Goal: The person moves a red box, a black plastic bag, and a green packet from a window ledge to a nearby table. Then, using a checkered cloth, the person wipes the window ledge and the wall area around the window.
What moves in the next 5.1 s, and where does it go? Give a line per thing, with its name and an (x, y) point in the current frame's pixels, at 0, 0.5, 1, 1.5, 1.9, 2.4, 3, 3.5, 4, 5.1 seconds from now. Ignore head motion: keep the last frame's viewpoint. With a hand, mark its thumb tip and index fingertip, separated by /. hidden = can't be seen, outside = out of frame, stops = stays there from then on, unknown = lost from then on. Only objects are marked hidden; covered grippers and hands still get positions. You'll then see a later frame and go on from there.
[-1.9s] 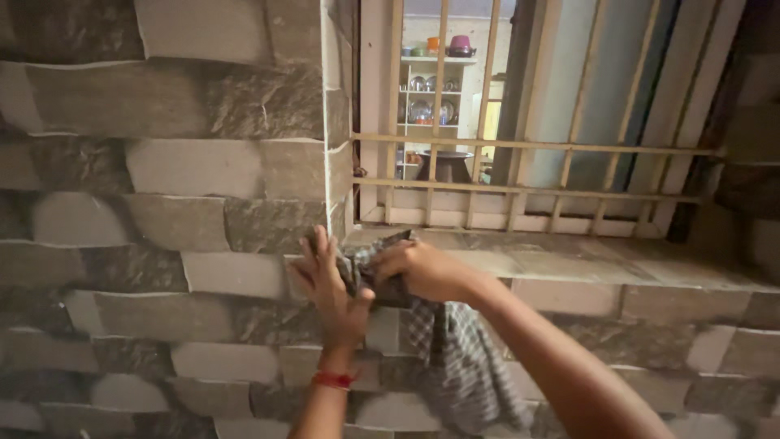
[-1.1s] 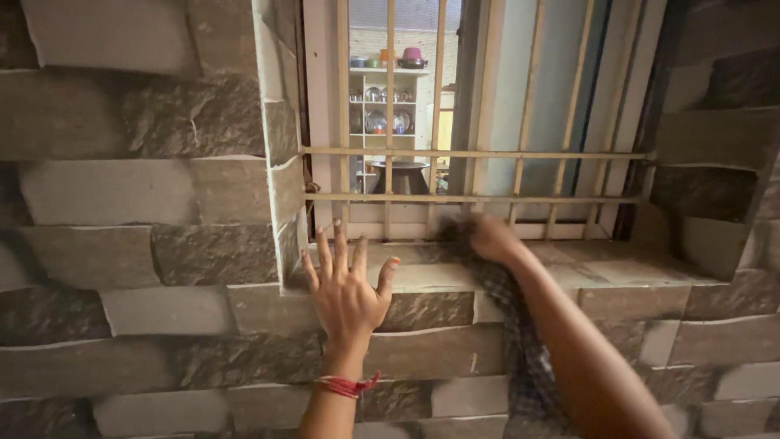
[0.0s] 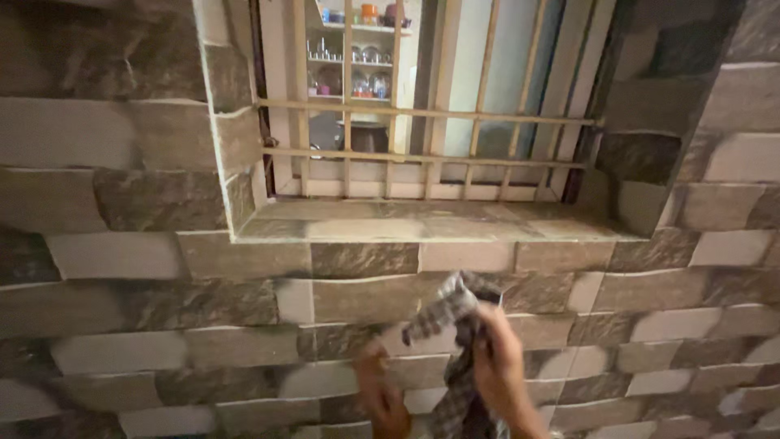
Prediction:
checkered cloth: (458, 348) (457, 389) (460, 370) (594, 284) (598, 300) (557, 284) (477, 282) (387, 285) (345, 312) outside
left hand: (387, 369)/(378, 333) (378, 360)/(399, 359) (454, 345)/(455, 341) (447, 239)/(426, 214) (455, 257)/(427, 221) (456, 257)/(421, 232) (304, 226)/(272, 197) (273, 245)/(254, 216) (297, 269)/(259, 219) outside
right hand: (474, 345)/(464, 320) (475, 383)/(474, 363) (450, 427)/(453, 380) (617, 255)/(650, 205) (590, 219)/(579, 209) (504, 214)/(486, 193) (430, 227)/(412, 208) (341, 222)/(329, 205) (334, 263)/(297, 255) outside/(435, 426)

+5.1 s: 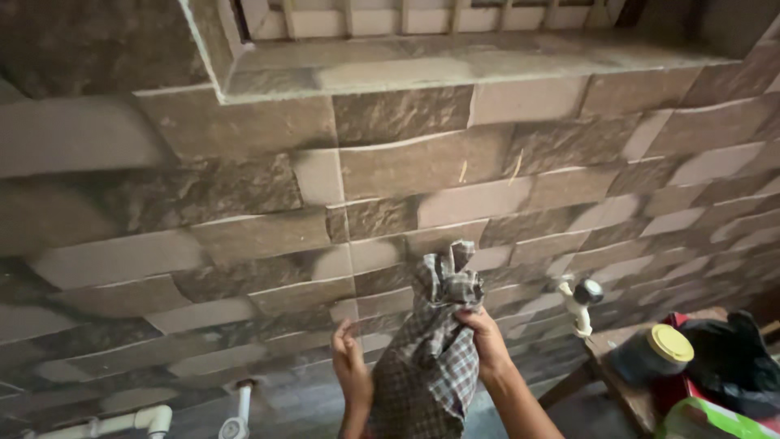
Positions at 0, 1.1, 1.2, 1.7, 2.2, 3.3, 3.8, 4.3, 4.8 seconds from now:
checkered cloth: (429, 354) (436, 411) (456, 401) (451, 369) (437, 355) (502, 411) outside outside outside
left hand: (348, 342)/(350, 328) (408, 349)/(413, 316) (412, 329)/(408, 309) (431, 332)/(424, 326) (440, 330)/(426, 322) (443, 356)/(448, 355) (624, 425)/(615, 407) outside outside
right hand: (460, 314)/(454, 293) (452, 384)/(442, 361) (461, 372)/(455, 349) (481, 366)/(478, 344) (472, 365)/(467, 355) (527, 402)/(540, 368) outside outside outside

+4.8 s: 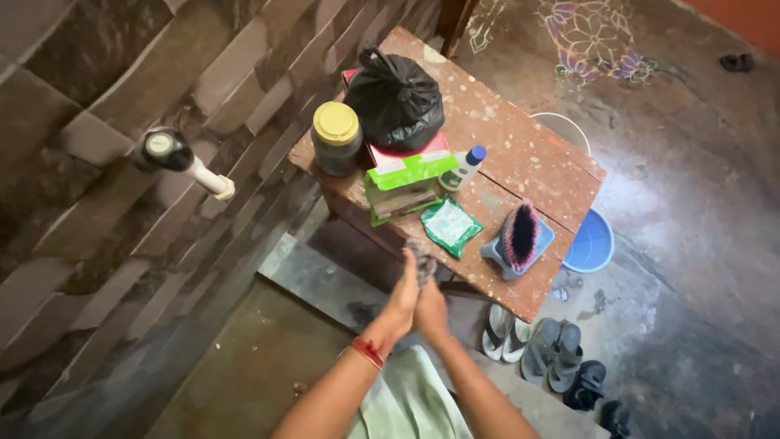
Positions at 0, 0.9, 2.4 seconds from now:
checkered cloth: (422, 261) (473, 276) (126, 368)
white bottle with blue cap: (461, 169) (480, 163) (2, 344)
left hand: (407, 258)/(429, 261) (484, 169)/(488, 158) outside
right hand: (407, 291)/(417, 270) (487, 268)/(495, 257) (88, 358)/(70, 292)

